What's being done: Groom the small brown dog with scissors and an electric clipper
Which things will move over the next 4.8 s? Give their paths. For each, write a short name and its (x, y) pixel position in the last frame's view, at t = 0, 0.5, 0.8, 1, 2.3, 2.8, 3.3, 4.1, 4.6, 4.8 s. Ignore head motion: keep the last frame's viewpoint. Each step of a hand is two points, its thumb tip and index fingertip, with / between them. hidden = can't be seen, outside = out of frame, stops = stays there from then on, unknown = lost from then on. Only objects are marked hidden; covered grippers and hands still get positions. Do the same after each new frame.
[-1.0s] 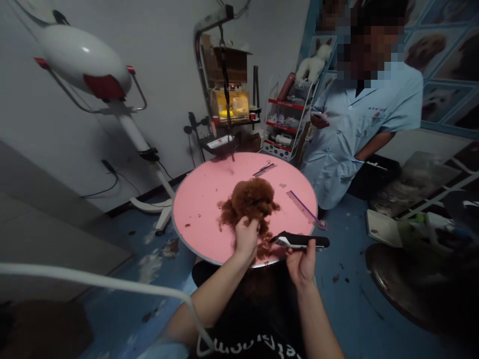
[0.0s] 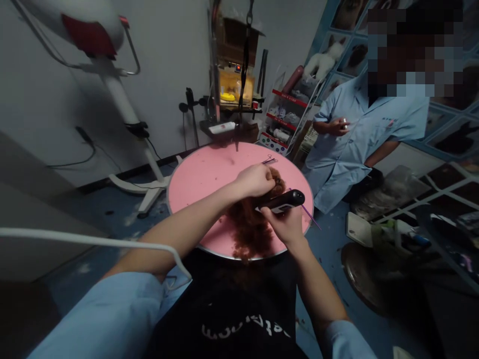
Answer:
black and white electric clipper: (281, 202) (288, 208) (282, 202) (287, 209) (281, 214) (277, 230) (279, 251) (272, 255) (269, 251) (315, 244)
small brown dog: (253, 207) (252, 211) (251, 213) (250, 214) (256, 223) (256, 223) (258, 223) (262, 224) (265, 221) (265, 221)
left hand: (270, 184)/(268, 190) (281, 186)/(277, 192) (282, 187)/(278, 192) (282, 188)/(279, 194) (274, 194)/(273, 200) (279, 193)/(276, 201) (275, 191)/(273, 198) (274, 196)/(273, 202) (270, 198)/(268, 205) (270, 201)/(268, 206)
right hand: (265, 207)/(272, 204) (265, 208)/(274, 202) (260, 206)/(271, 205) (260, 208)/(270, 204) (264, 221)/(271, 212) (261, 238)/(267, 224) (264, 248)/(272, 244) (263, 253)/(267, 252) (262, 252)/(264, 243) (291, 246)/(305, 234)

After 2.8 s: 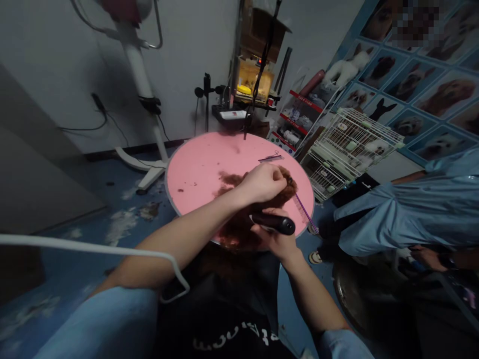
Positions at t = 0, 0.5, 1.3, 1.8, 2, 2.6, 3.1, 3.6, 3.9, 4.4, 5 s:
black and white electric clipper: (272, 221) (271, 246) (263, 249) (261, 245) (311, 242) (294, 222) (288, 223) (288, 215) (311, 209) (284, 216) (294, 221)
small brown dog: (251, 210) (253, 210) (257, 211) (261, 208) (262, 209) (258, 211) (257, 209) (257, 207) (254, 206) stops
left hand: (280, 183)/(276, 190) (277, 180)/(273, 187) (275, 184)/(273, 191) (270, 186)/(267, 192) (269, 189)/(267, 194) (270, 186)/(266, 192) (265, 183)/(261, 191) (261, 182)/(258, 189) (251, 184)/(248, 191) (242, 186)/(237, 193) (244, 185)/(240, 192)
right hand: (254, 227)/(262, 214) (255, 240)/(265, 236) (254, 245)/(258, 244) (253, 244)/(257, 234) (285, 240)/(302, 229) (277, 224)/(286, 212) (274, 228)/(281, 216) (271, 223)/(280, 211) (295, 215)/(302, 203) (273, 224)/(278, 211) (272, 226)/(282, 214)

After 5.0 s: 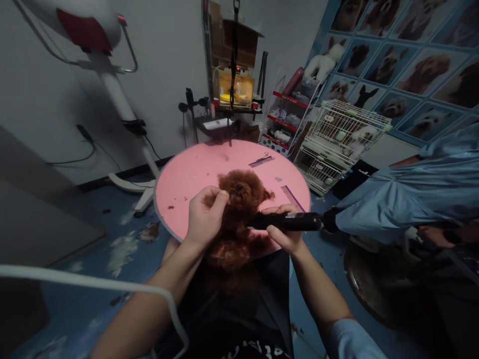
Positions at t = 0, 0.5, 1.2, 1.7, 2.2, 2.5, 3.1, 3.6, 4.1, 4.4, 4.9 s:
black and white electric clipper: (285, 221) (281, 238) (253, 271) (293, 247) (280, 184) (254, 194) (245, 204) (245, 207) (252, 201) (262, 208) (253, 196)
small brown dog: (237, 214) (236, 214) (237, 215) (230, 205) (226, 199) (221, 196) (217, 196) stops
right hand: (264, 230)/(272, 217) (257, 242)/(269, 229) (235, 262)/(247, 253) (286, 245)/(291, 239) (268, 186)/(270, 185) (239, 201)/(245, 195) (231, 213)/(236, 201) (229, 218)/(235, 206) (235, 208)/(242, 197) (248, 211)/(256, 203) (242, 205)/(247, 194)

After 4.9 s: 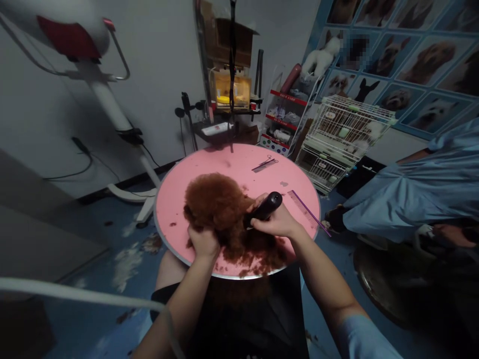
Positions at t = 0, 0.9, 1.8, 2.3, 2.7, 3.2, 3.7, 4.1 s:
black and white electric clipper: (263, 209) (281, 215) (257, 265) (270, 264) (252, 244) (274, 241) (280, 248) (268, 231)
small brown dog: (222, 212) (227, 213) (234, 213) (233, 216) (232, 216) (227, 216) (222, 217) (218, 217)
left hand: (215, 214)/(207, 211) (217, 215)/(210, 216) (226, 216)/(222, 212) (223, 229)/(223, 235) (237, 235)/(240, 232) unknown
right hand: (252, 221)/(256, 208) (260, 220)/(269, 210) (226, 269)/(251, 249) (246, 264)/(265, 248) (230, 253)/(243, 241) (250, 244)/(255, 240) (269, 249)/(275, 239) (267, 226)/(269, 221)

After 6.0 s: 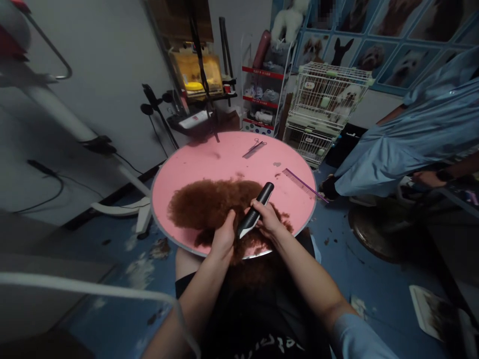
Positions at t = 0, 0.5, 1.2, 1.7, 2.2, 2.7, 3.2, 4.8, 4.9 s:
black and white electric clipper: (255, 209) (259, 221) (268, 197) (259, 224) (258, 219) (259, 231) (252, 241) (291, 230) (293, 221)
right hand: (253, 201)/(252, 207) (256, 207)/(254, 216) (258, 196)/(257, 203) (256, 226)/(257, 217) (243, 226)/(248, 213) (242, 232)/(249, 220) (237, 246)/(244, 232) (290, 231)/(286, 224) (295, 221)/(290, 218)

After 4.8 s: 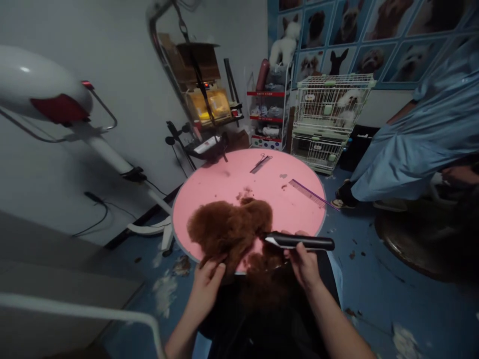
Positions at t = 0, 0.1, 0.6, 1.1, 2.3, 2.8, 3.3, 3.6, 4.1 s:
black and white electric clipper: (298, 241) (300, 232) (290, 198) (284, 189) (203, 165) (204, 178) (216, 203) (231, 167) (256, 176)
small brown dog: (228, 228) (229, 227) (233, 218) (234, 199) hidden hidden (234, 197) (236, 203) (235, 206)
left hand: (227, 262)/(226, 256) (232, 255)/(230, 250) (229, 220)/(228, 218) (217, 189)/(221, 186) unknown
right hand: (297, 242)/(294, 236) (300, 232)/(297, 228) (293, 187)/(289, 193) (285, 176)/(279, 188) (196, 185)/(202, 173) (204, 197)/(212, 184) (221, 219)/(227, 204) (225, 178)/(231, 171) (247, 195)/(253, 186)

